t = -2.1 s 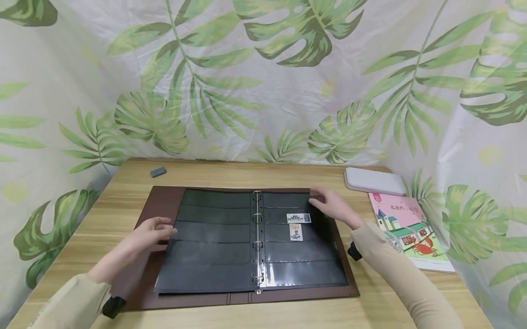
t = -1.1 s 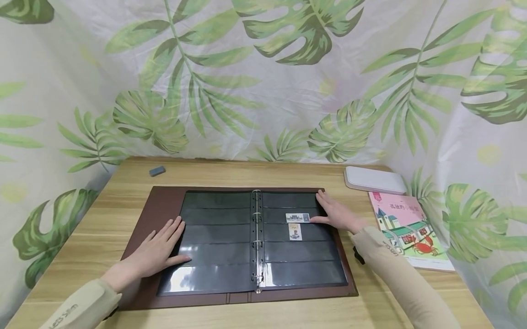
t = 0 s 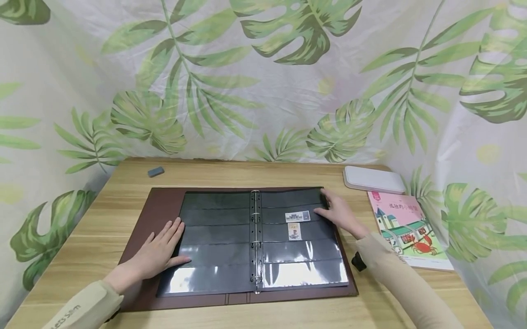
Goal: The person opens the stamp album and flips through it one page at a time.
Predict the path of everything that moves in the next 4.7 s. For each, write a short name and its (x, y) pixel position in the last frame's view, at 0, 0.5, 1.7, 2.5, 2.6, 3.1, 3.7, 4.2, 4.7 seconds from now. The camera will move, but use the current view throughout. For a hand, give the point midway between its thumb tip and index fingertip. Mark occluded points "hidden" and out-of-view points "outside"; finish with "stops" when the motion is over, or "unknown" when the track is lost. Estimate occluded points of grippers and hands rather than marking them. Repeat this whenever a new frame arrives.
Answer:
black album page with two white stamps: (300, 238) (301, 236) (300, 226) (276, 217) (272, 217) (254, 220) (241, 227) (213, 227) (208, 237)
left hand: (180, 240) (180, 240) (179, 240) (183, 235) (189, 227) (244, 195) (234, 193) (184, 203) (163, 228)
right hand: (307, 198) (318, 216) (313, 199) (281, 184) (275, 184) (251, 187) (250, 186) (281, 190) (302, 192)

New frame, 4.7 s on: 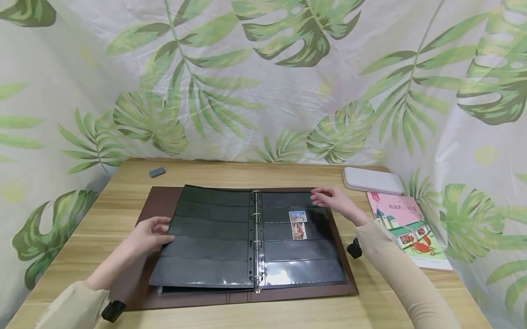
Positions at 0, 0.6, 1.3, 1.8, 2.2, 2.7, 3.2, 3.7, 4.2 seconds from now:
black album page with blue and red-brown stamps: (299, 238) (299, 238) (299, 238) (299, 238) (299, 238) (299, 230) (298, 233) (298, 232) (295, 226)
left hand: (165, 227) (169, 237) (167, 247) stops
right hand: (303, 193) (302, 201) (301, 208) (300, 209) (300, 207) (299, 207) (303, 201) (316, 209) (319, 218)

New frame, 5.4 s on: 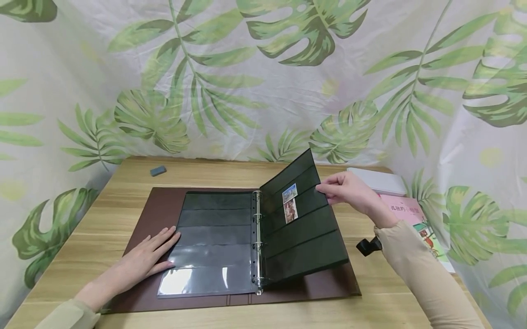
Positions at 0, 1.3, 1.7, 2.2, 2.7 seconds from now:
black album page with blue and red-brown stamps: (301, 223) (261, 218) (255, 217) (223, 221) (210, 236)
left hand: (170, 249) (244, 196) (250, 191) (201, 193) (166, 219)
right hand: (306, 191) (252, 181) (244, 182) (267, 186) (289, 198)

